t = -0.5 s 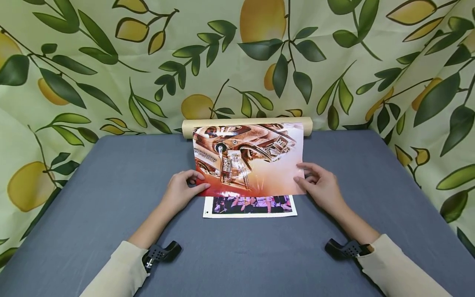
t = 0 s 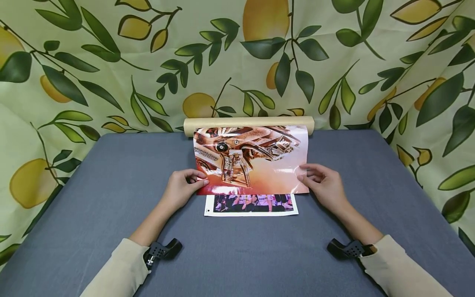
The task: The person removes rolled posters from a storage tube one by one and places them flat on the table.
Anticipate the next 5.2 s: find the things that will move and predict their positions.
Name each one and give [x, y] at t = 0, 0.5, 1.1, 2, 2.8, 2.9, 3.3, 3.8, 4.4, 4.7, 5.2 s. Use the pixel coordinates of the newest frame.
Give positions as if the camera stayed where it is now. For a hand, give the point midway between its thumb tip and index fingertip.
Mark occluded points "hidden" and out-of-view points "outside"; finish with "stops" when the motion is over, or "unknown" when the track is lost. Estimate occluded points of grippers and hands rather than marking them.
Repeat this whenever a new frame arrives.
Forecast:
red-orange robot poster: [251, 160] [251, 161] [251, 161] [252, 176] [253, 178] [253, 177] stops
left hand: [208, 181] [207, 182] [211, 174] [223, 183] [223, 186] [222, 185] [223, 186] [223, 183] [222, 181] [222, 181] [220, 175]
right hand: [302, 173] [301, 177] [301, 173] [298, 173] [293, 178] [292, 179] [292, 181] [291, 181] [289, 179] [288, 178] [287, 171]

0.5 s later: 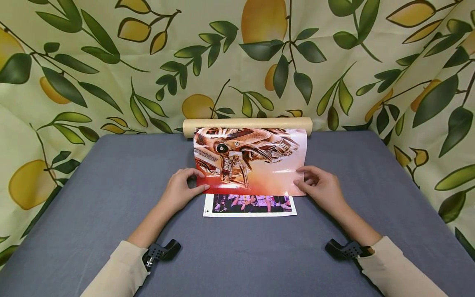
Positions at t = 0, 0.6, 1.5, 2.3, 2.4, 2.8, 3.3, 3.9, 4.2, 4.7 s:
red-orange robot poster: [249, 162] [249, 162] [251, 176] [252, 179] [252, 178] stops
left hand: [207, 183] [211, 175] [222, 183] [222, 187] [221, 186] [222, 187] [221, 184] [221, 182] [221, 181] [219, 176]
right hand: [300, 178] [299, 174] [296, 173] [292, 178] [291, 179] [290, 181] [289, 181] [288, 180] [287, 179] [285, 172]

